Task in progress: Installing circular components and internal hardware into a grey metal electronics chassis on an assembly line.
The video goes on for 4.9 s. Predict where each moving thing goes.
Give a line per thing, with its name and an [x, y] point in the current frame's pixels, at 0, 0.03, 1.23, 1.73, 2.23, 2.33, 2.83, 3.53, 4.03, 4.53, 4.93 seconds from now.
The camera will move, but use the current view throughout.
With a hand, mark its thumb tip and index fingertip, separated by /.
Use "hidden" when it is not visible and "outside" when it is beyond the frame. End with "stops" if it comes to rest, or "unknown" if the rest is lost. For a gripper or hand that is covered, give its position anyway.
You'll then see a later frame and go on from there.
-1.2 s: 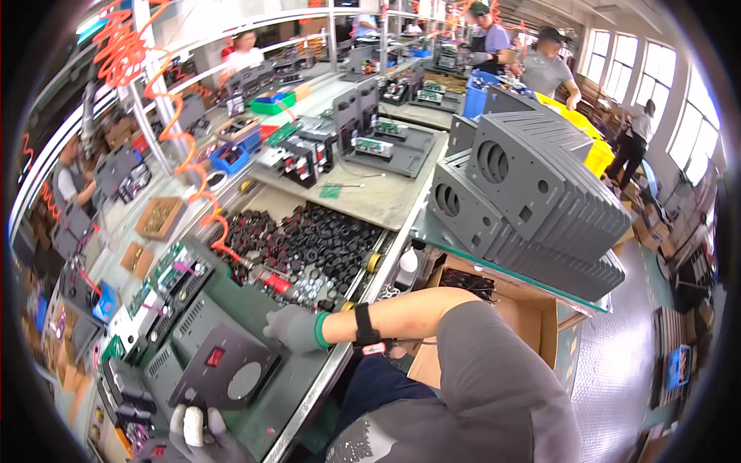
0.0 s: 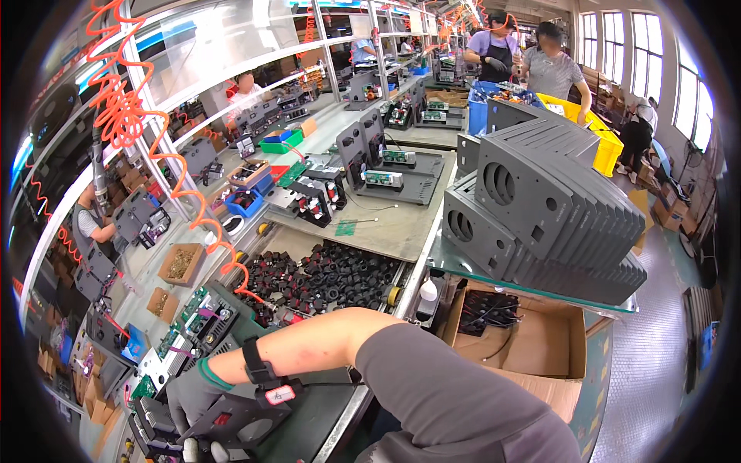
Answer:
grey metal chassis with red switch: [235, 417] [235, 417] [235, 417] [235, 417] [235, 417] [235, 417] [235, 417] [235, 417] [235, 417] [235, 417] [186, 456]
left hand: [214, 446]/[191, 442] [214, 446]/[190, 441] [216, 449]/[193, 443] [229, 442]/[201, 437] [225, 444]/[190, 441] [215, 445]/[192, 442] [226, 444]/[200, 439] [219, 442]/[201, 438] [217, 445]/[194, 442] [219, 448]/[210, 434] [241, 449]/[204, 441]
right hand: [204, 429]/[189, 433] [203, 431]/[188, 434] [194, 435]/[192, 436] [195, 435]/[204, 436] [198, 434]/[203, 433] [192, 435]/[202, 435] [201, 431]/[200, 425] [199, 434]/[196, 436] [201, 431]/[198, 434] [200, 432]/[198, 435] [200, 419]/[197, 420]

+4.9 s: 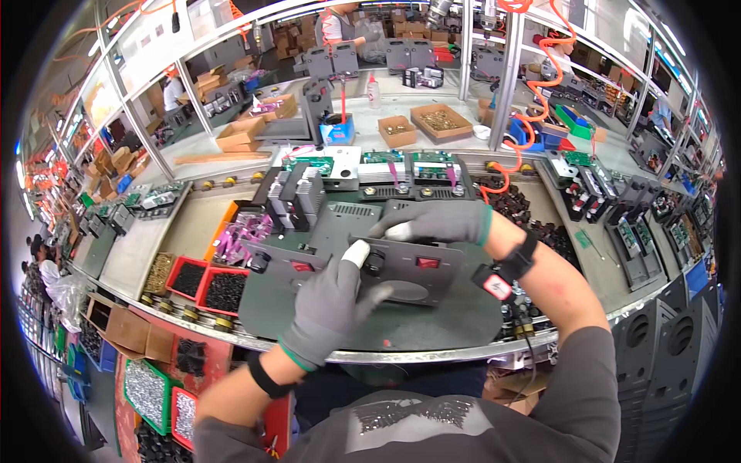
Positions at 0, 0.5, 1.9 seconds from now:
grey metal chassis with red switch: [408, 265] [410, 268] [432, 273]
grey metal chassis with red switch: [303, 259] [303, 259] [340, 278]
black round plastic socket: [374, 263] hidden [416, 277]
left hand: [381, 292]/[366, 254] [391, 268]/[380, 250] [286, 294]/[275, 281]
right hand: [390, 238]/[372, 233] [437, 269]/[421, 239] [478, 270]/[461, 252]

